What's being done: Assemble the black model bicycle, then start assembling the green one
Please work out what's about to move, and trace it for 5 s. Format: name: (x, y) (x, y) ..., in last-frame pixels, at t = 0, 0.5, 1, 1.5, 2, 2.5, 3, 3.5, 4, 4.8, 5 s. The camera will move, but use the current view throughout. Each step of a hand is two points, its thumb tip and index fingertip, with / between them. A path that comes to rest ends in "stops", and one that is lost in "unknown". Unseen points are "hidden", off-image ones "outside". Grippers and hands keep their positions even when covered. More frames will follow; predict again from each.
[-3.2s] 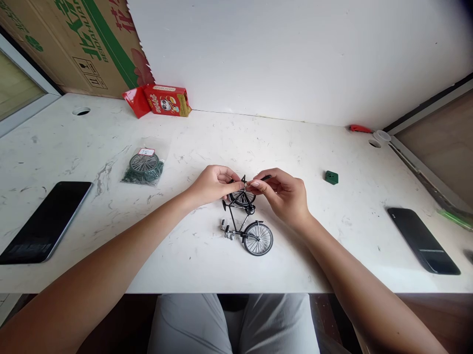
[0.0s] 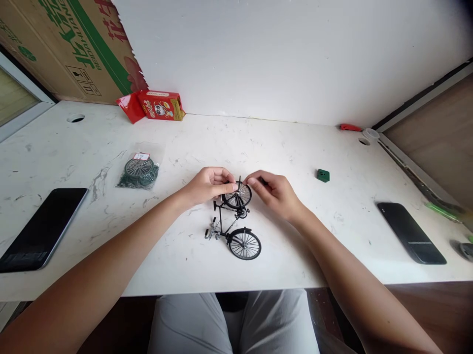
small black screwdriver: (262, 182) (260, 188) (261, 189) (262, 190) (264, 193) (261, 197) (254, 196) (260, 187) (260, 187) (258, 191) (260, 188)
left hand: (241, 188)/(234, 184) (237, 184)/(231, 178) (238, 184)/(236, 179) (237, 184)/(237, 180) (236, 178)/(237, 176) (236, 179)/(236, 177) (238, 183)/(237, 180) (240, 183)/(238, 178) stops
right hand: (251, 180)/(247, 183) (242, 191)/(240, 190) (242, 195)/(241, 193) (243, 193)/(242, 192) (243, 194)/(240, 192) (244, 195)/(238, 194) (243, 197)/(242, 195) (244, 187)/(246, 187) (240, 194)/(250, 199) (242, 194)/(246, 195) (243, 193)/(246, 190)

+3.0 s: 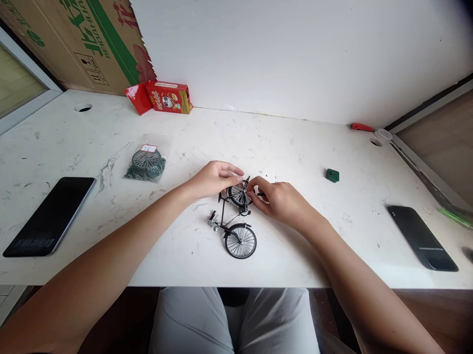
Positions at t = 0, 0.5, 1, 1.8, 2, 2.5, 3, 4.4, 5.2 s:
black model bicycle: (236, 218) (237, 217) (236, 217) (235, 220) (235, 220) (236, 218) (228, 207) (248, 208) (250, 208)
small black screwdriver: (262, 194) (269, 184) (269, 184) (266, 189) (269, 185) (269, 187) (268, 195) (269, 182) (271, 183)
right hand: (250, 193)/(250, 192) (252, 183)/(254, 184) (248, 190)/(258, 196) (249, 191)/(253, 192) (251, 190)/(254, 187) (253, 189)/(255, 188) (251, 201)/(245, 200) (255, 180)/(254, 182) (256, 180)/(255, 182)

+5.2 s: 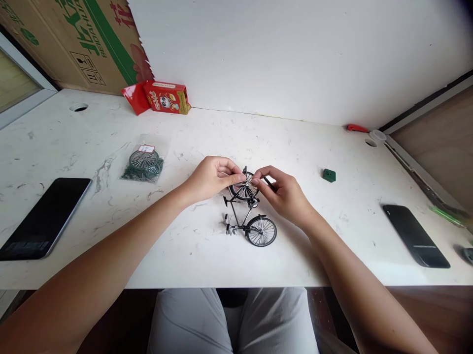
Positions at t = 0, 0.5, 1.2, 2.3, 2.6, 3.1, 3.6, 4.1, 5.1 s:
black model bicycle: (248, 208) (248, 216) (247, 218) (247, 218) (248, 218) (247, 220) stops
small black screwdriver: (269, 183) (269, 185) (267, 189) (272, 190) stops
right hand: (254, 180)/(254, 182) (254, 186)/(251, 186) (254, 188)/(250, 186) (257, 189)/(251, 188) (257, 192)/(249, 189) (257, 193)/(249, 191) (256, 193)/(252, 194) stops

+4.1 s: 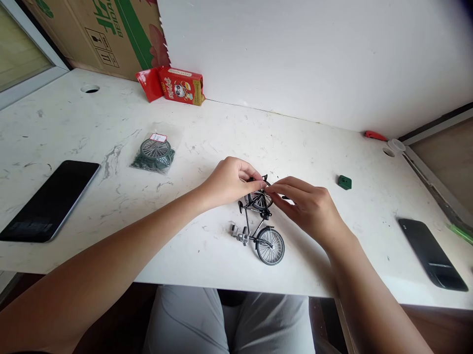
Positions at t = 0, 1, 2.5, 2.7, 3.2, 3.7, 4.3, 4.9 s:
black model bicycle: (259, 223) (257, 223) (255, 226) stops

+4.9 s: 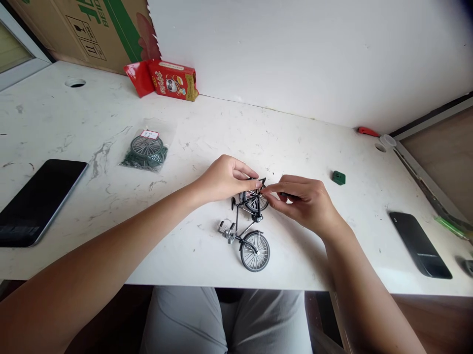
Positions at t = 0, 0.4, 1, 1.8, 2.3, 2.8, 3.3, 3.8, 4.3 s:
black model bicycle: (248, 225) (247, 223) (253, 219) (261, 216) (262, 214) (265, 214) (265, 217) (264, 218) (263, 221)
small black screwdriver: (290, 199) (283, 193) (286, 186) (290, 185) stops
right hand: (268, 197)/(263, 196) (265, 195)/(262, 193) (265, 187)/(265, 186) (267, 186)/(267, 186) (271, 184)/(270, 183) (271, 187)/(269, 185) (271, 186)/(268, 183) (271, 187)/(270, 186) (272, 190)/(271, 188)

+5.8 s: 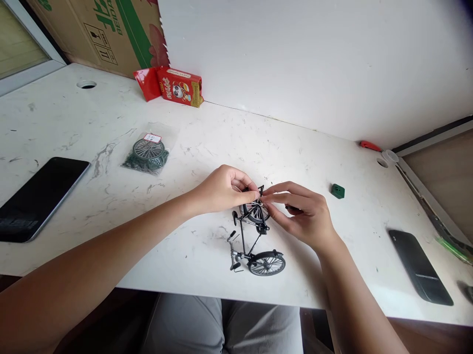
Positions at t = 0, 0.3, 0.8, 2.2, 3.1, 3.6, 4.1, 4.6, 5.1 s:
black model bicycle: (255, 235) (254, 235) (253, 235) (257, 239) (214, 211) (216, 210) (253, 212) (259, 229) (260, 228)
small black screwdriver: (292, 208) (292, 212) (291, 213) (300, 191) (272, 222) (285, 204) (299, 186) (287, 196) (287, 196)
left hand: (261, 197)/(259, 195) (261, 197)/(259, 196) (259, 198)/(258, 197) (263, 197)/(259, 196) (236, 177)/(231, 176) (236, 179)/(230, 178) (267, 181)/(260, 179) (271, 194)/(265, 190) (268, 193)/(263, 189)
right hand: (268, 206)/(261, 203) (268, 208)/(261, 205) (268, 210)/(258, 206) (304, 193)/(279, 191) (257, 223)/(252, 228) (267, 217)/(261, 224) (287, 181)/(281, 185) (275, 192)/(271, 193) (274, 193)/(270, 194)

